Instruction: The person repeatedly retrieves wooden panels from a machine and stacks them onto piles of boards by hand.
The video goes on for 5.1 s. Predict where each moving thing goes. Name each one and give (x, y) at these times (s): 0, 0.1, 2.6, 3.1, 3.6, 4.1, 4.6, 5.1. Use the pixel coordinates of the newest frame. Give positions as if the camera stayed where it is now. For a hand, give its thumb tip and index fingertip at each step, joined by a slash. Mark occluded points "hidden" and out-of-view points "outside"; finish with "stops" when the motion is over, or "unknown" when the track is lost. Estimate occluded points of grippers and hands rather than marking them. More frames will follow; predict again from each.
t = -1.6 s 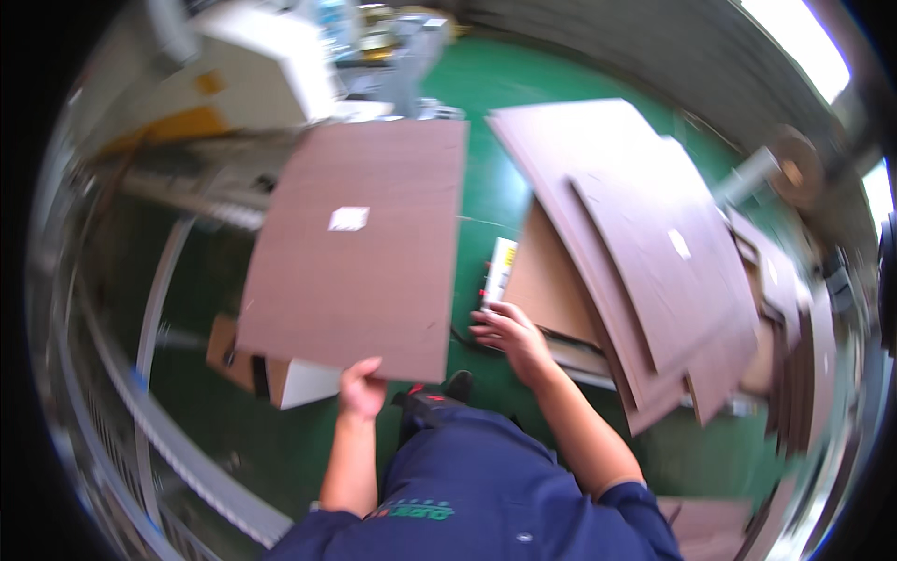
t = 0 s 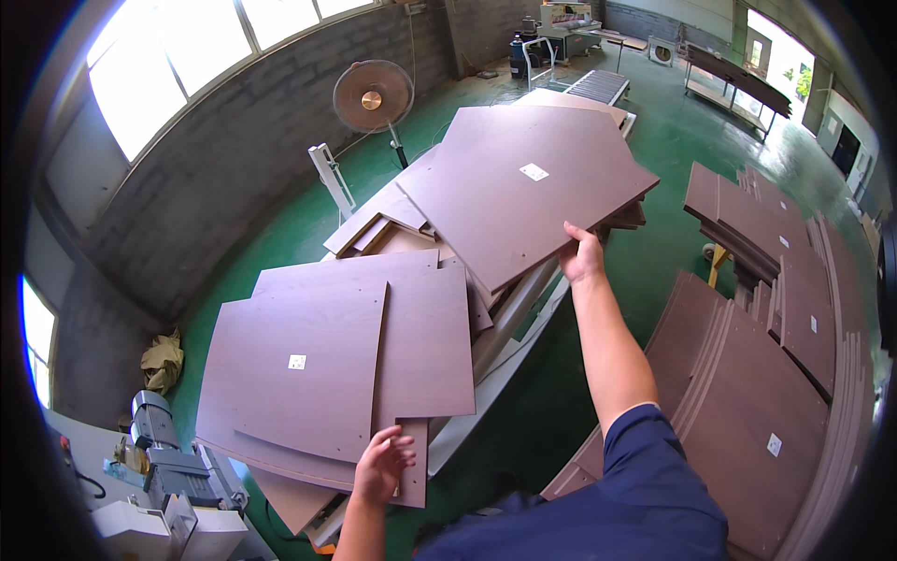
brown wooden panel with white label: (530, 180) (533, 170) (519, 145) stops
grooved brown wooden panel: hidden hidden outside outside outside (246, 552) (271, 487) (434, 372)
left hand: (386, 445)/(398, 430) (381, 457)/(392, 443) outside outside outside outside (233, 550)/(246, 542) (303, 394)/(318, 393)

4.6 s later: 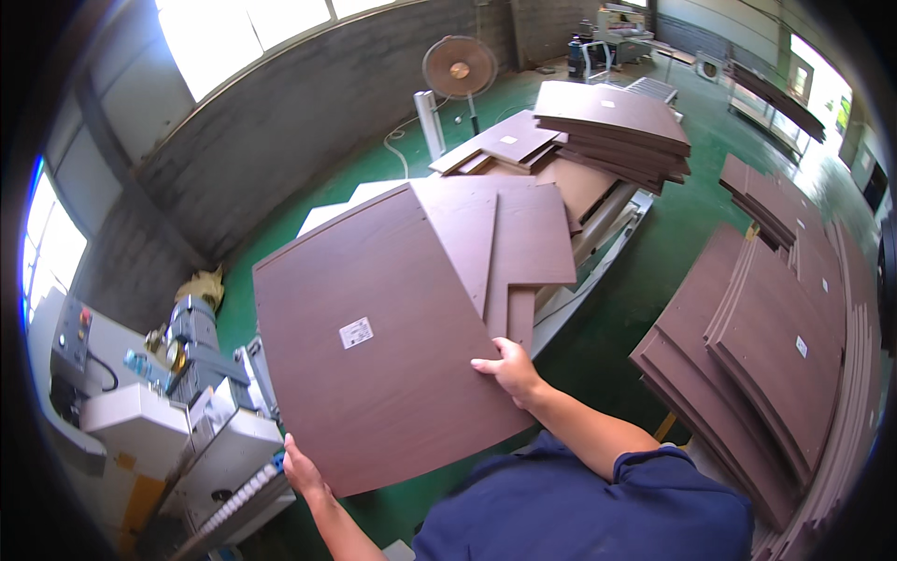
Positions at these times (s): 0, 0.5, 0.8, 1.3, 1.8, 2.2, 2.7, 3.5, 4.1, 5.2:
grooved brown wooden panel: (376, 337) (577, 207) (635, 177) (643, 125) (600, 74) (582, 71) (571, 73) (493, 122) stops
brown wooden panel with yellow sticker: hidden hidden hidden hidden hidden hidden hidden (177, 528) (177, 528) (207, 513)
left hand: (283, 437)/(299, 433) (432, 248)/(437, 259) (497, 195)/(486, 213) (546, 150)/(532, 163) (489, 217)/(481, 208) (441, 304)/(430, 292) (453, 301)/(441, 294) (476, 328)/(465, 324) (442, 521)/(452, 527) (263, 524)/(267, 517)
right hand: (474, 360)/(475, 347) (644, 280)/(641, 274) (679, 267)/(675, 262) (685, 230)/(684, 230) (610, 155)/(605, 159) (572, 126)/(571, 143) (586, 128)/(584, 142) (558, 224)/(555, 228) (447, 329)/(445, 333) (353, 445)/(355, 447)

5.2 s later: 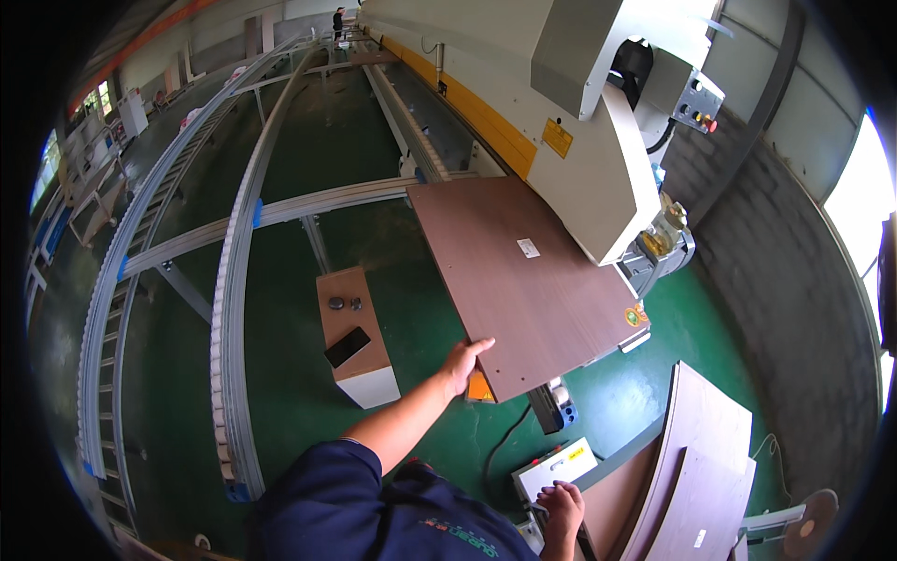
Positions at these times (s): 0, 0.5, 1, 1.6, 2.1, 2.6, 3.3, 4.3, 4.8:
brown wooden panel with yellow sticker: (521, 273) (565, 342) (607, 405) (638, 520) outside outside (695, 539) stops
left hand: (493, 341)/(495, 338) (525, 436)/(529, 432) (456, 291)/(445, 263) (535, 360)/(509, 360) (642, 447)/(626, 432) (648, 507)/(665, 480) (473, 463)/(463, 444) (408, 435)/(399, 437) (415, 413)/(407, 415)
right hand: (561, 487)/(556, 483) (573, 466)/(567, 455) (587, 526)/(590, 519) outside outside outside outside (523, 519)/(523, 516) (516, 512)/(517, 509)

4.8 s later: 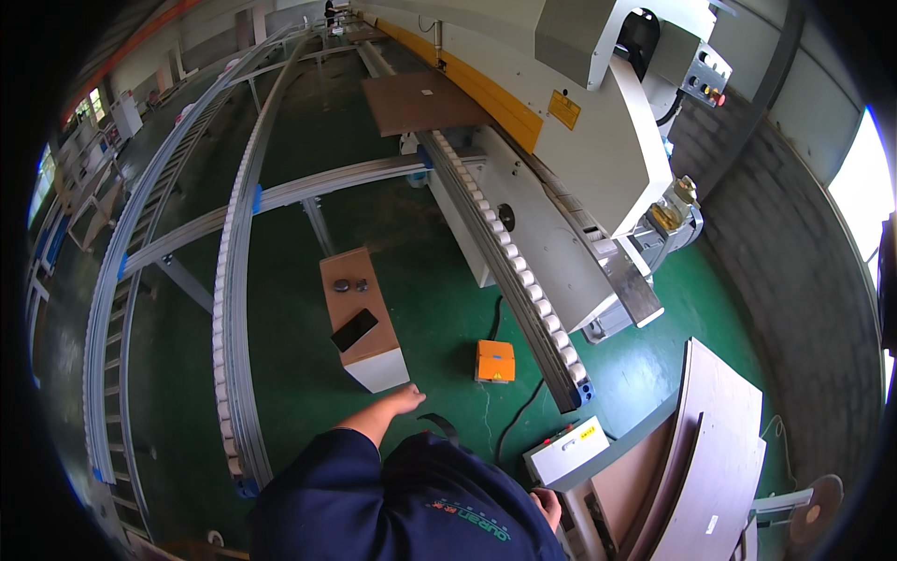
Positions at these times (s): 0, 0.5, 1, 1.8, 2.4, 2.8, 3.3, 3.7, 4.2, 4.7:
large brown wooden panel: (423, 101) (423, 101) (423, 101) (512, 199) (561, 265) (577, 308) (628, 376) (639, 440) outside hidden
left hand: (425, 397)/(416, 398) (387, 286)/(385, 295) (391, 214)/(385, 227) (447, 273)/(454, 279) (499, 381)/(506, 384) (503, 451)/(492, 462) (477, 240)/(458, 238) (500, 268)/(486, 278) (623, 407)/(611, 425) outside
right hand: (532, 494)/(533, 491) (526, 505)/(527, 503) (527, 509)/(528, 508) (545, 476)/(544, 472) (548, 417)/(544, 411) (553, 448)/(554, 437) (594, 523)/(593, 514) (603, 546)/(589, 559) outside unknown

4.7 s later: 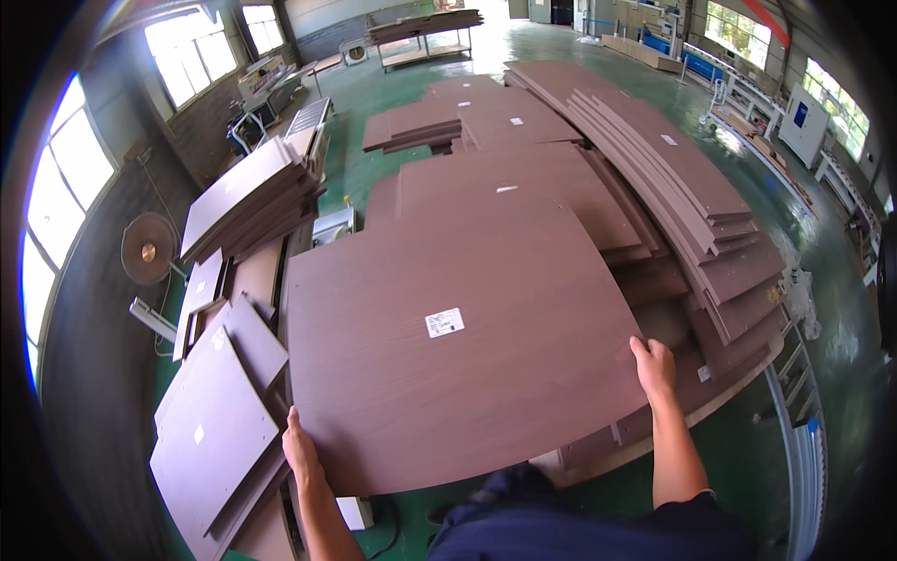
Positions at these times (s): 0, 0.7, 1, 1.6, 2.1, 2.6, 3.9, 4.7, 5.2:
large brown wooden panel: (451, 334) (508, 220) (511, 209) (510, 195) stops
large brown wooden panel: hidden hidden hidden hidden hidden hidden hidden outside (297, 468)
left hand: (291, 408)/(311, 416) (405, 290)/(378, 269) unknown
right hand: (635, 337)/(641, 351) (627, 265)/(636, 251) (630, 242)/(638, 230) (460, 412)/(453, 400) (374, 519)/(362, 516) (332, 553)/(327, 556) outside (298, 512)/(317, 502) (464, 370)/(489, 388)

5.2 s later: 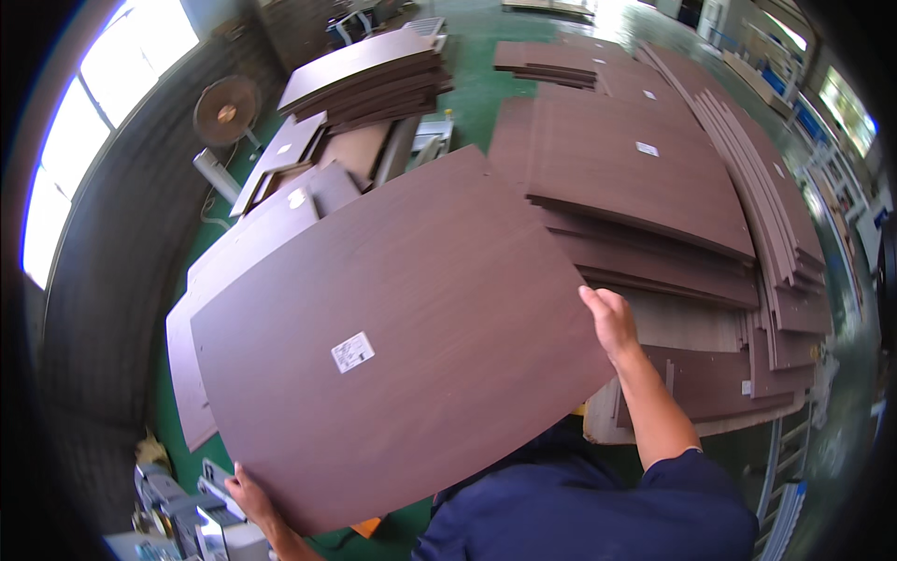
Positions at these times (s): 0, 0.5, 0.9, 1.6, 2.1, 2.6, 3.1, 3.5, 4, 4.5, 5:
large brown wooden panel: (378, 344) (666, 196) (696, 155) (677, 122) (660, 123) (626, 147) (521, 171) (521, 171) hidden hidden hidden
left hand: (232, 466)/(244, 478) (400, 222)/(387, 237) (495, 193)/(473, 173) (524, 172)/(497, 156) (541, 156)/(513, 143) (463, 381)/(457, 376) (417, 469)/(419, 472) (398, 481)/(402, 481) outside outside outside
right hand: (585, 289)/(596, 317) (736, 326)/(732, 352) (718, 266)/(731, 255) (694, 253)/(697, 238) (698, 219)/(699, 205) (702, 222)/(702, 206) (580, 224)/(582, 203) (399, 403)/(386, 393) (326, 475)/(325, 474) (297, 518)/(302, 518) (308, 488)/(305, 486)

